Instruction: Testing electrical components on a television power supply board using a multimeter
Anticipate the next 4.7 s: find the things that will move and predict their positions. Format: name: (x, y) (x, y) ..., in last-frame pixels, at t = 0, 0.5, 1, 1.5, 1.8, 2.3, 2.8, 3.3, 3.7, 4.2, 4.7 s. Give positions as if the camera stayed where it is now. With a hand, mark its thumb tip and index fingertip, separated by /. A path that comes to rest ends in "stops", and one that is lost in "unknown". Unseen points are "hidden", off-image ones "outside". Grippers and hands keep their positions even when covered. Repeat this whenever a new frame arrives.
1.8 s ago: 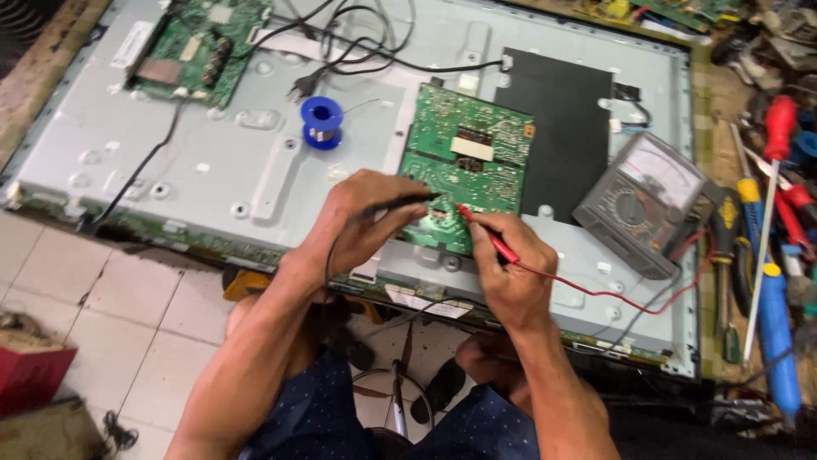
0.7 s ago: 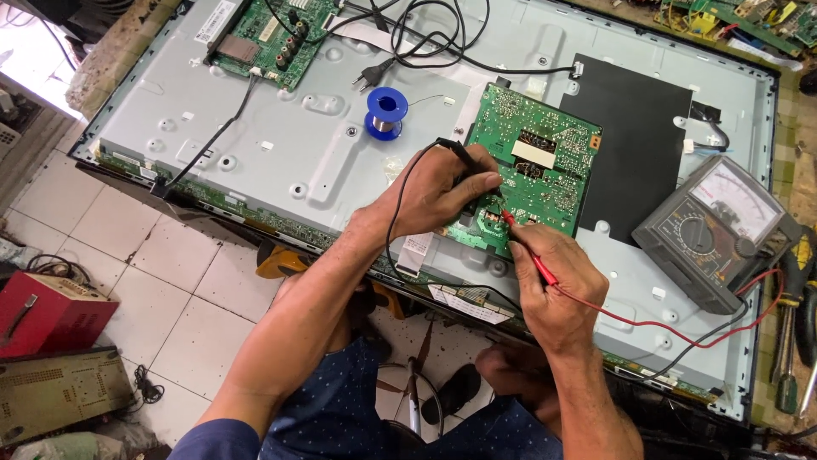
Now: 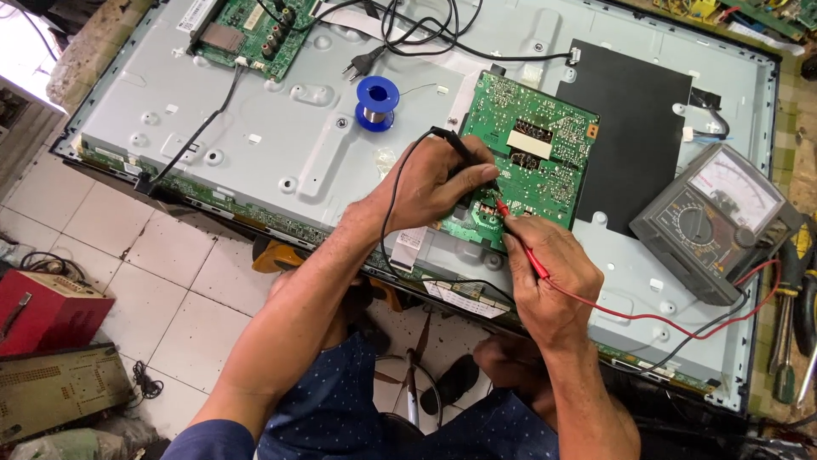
right hand: (505, 232)/(504, 221) (511, 235)/(508, 223) (513, 235)/(509, 223) (522, 232)/(517, 222) (519, 232)/(517, 220) (517, 233)/(516, 221) (520, 234)/(516, 222) (519, 232)/(515, 222) (516, 234)/(514, 222) (513, 236)/(512, 224) (506, 235)/(507, 221)

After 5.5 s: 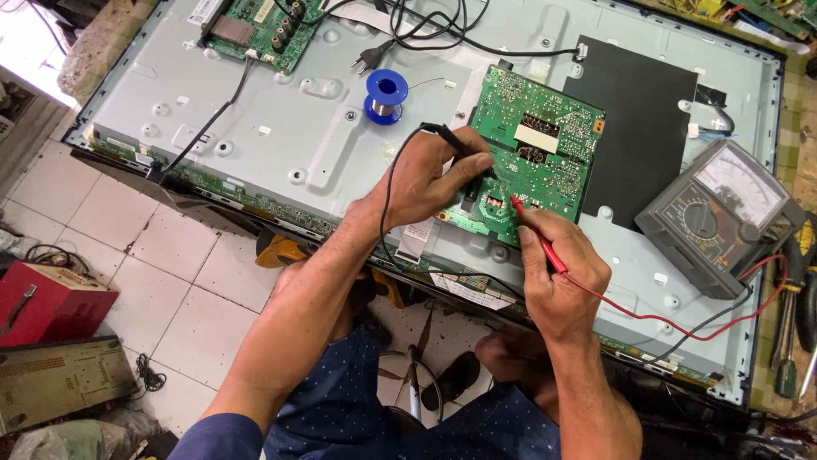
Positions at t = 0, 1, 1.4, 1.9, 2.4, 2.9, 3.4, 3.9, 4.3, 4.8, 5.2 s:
red multimeter probe: (543, 241) (527, 235) (524, 240) (521, 237) (524, 236) (530, 235) (530, 235) (532, 237) (529, 239) (523, 240) (519, 235)
right hand: (525, 225)/(524, 212) (509, 223)/(510, 208) (502, 227)/(504, 210) (500, 226)/(501, 207) (505, 224)/(504, 208) (509, 225)/(513, 210) (509, 225)/(512, 209) (514, 226)/(514, 210) (510, 228)/(511, 213) (502, 230)/(505, 211) (500, 227)/(501, 209)

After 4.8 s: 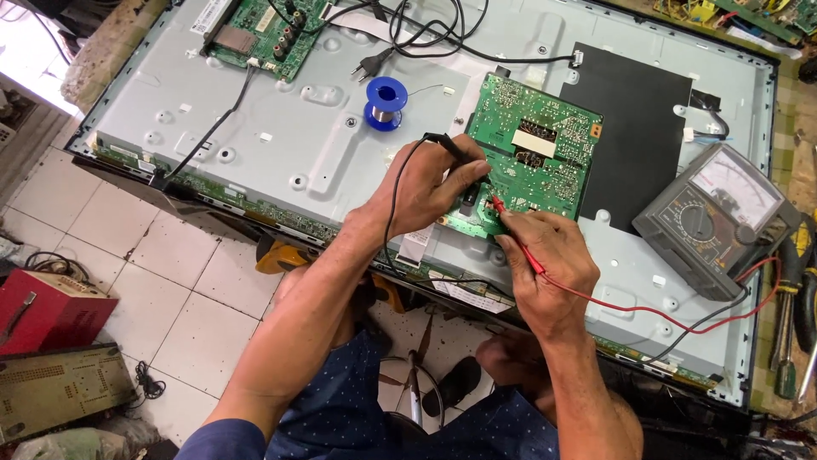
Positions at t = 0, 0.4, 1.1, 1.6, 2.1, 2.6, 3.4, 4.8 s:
black multimeter probe: (456, 151) (457, 152) (450, 154) (450, 157) (454, 157) (451, 156) (454, 153) (429, 155)
red multimeter probe: (521, 244) (518, 239) (524, 242) (526, 241) (527, 239) (527, 238) (522, 244) (599, 201)
left hand: (484, 159)/(488, 166) (484, 159)/(487, 169) (483, 160)/(488, 170) (477, 165)/(483, 172) (478, 166)/(483, 171) (482, 167)/(487, 173) (484, 159)/(491, 167) (459, 168)/(461, 140)
right hand: (500, 234)/(504, 215) (498, 231)/(499, 213) (501, 232)/(503, 214) (506, 231)/(508, 214) (506, 230)/(510, 214) (510, 231)/(511, 214) (500, 235)/(503, 216) (536, 215)/(581, 178)

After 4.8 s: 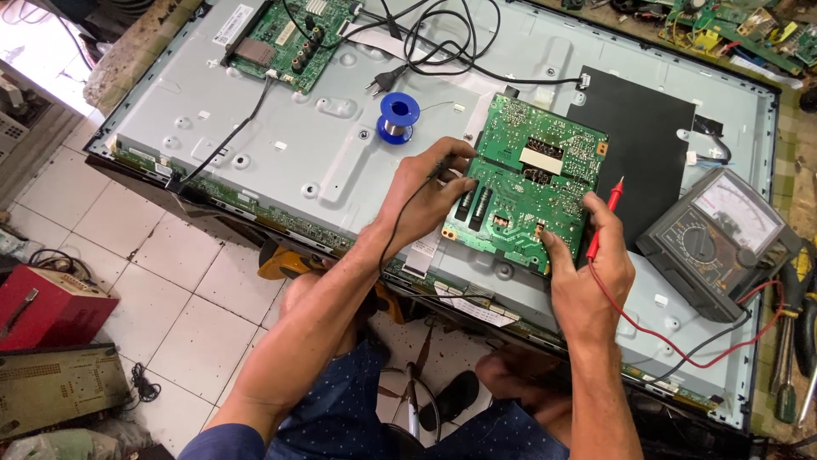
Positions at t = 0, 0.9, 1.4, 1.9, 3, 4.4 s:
green power supply circuit board: (530, 183) (540, 163) (535, 167) (531, 174) (523, 183) (527, 183)
black multimeter probe: (440, 169) (428, 160) (426, 162) (426, 171) (431, 184) (438, 199)
red multimeter probe: (605, 218) (631, 224) (629, 226) (620, 226) (538, 229) (513, 235)
left hand: (469, 181)/(472, 155) (457, 177)/(462, 152) (456, 180)/(460, 154) (457, 187)/(459, 160) (448, 163)/(464, 144) (461, 197)/(475, 192)
right hand: (543, 231)/(588, 196) (559, 235)/(609, 204) (560, 244)/(610, 207) (561, 249)/(603, 205) (520, 222)/(516, 204) (503, 229)/(497, 217)

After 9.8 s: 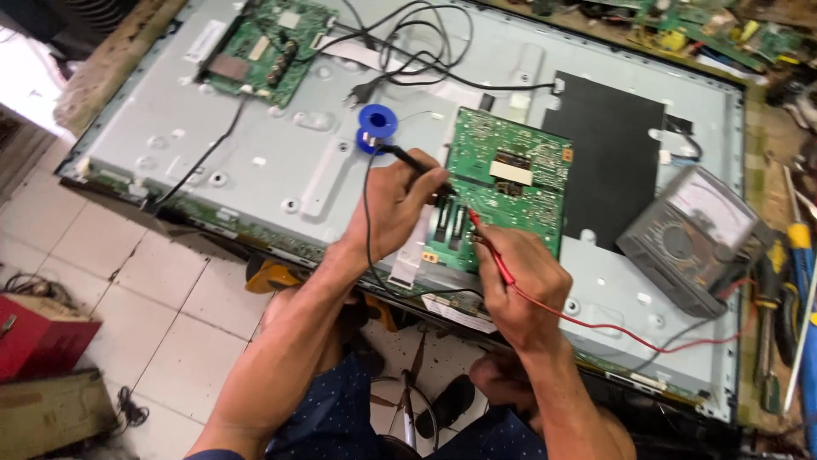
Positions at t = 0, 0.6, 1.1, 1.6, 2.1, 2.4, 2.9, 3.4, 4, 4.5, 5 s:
black multimeter probe: (416, 165) (424, 169) (425, 170) (427, 170) (422, 171) (415, 165) (416, 165) (399, 160) (399, 158) (399, 159) (406, 160)
red multimeter probe: (493, 249) (482, 247) (481, 245) (486, 245) (483, 245) (494, 247) (489, 245) (475, 239) (473, 238) (475, 241) (466, 238)
left hand: (445, 170)/(446, 179) (448, 169)/(452, 179) (452, 175)/(452, 179) (450, 174)/(450, 184) (451, 176)/(451, 184) (443, 169)/(446, 181) (441, 167)/(444, 180) (423, 157)/(428, 172) (425, 156)/(430, 173) (425, 156)/(430, 173) (435, 160)/(437, 175)
right hand: (477, 244)/(476, 231) (469, 242)/(469, 228) (470, 243)/(470, 226) (476, 242)/(473, 227) (472, 243)/(471, 228) (479, 241)/(480, 226) (474, 241)/(475, 227) (461, 236)/(465, 221) (459, 237)/(461, 219) (460, 238)/(460, 221) (454, 237)/(455, 221)

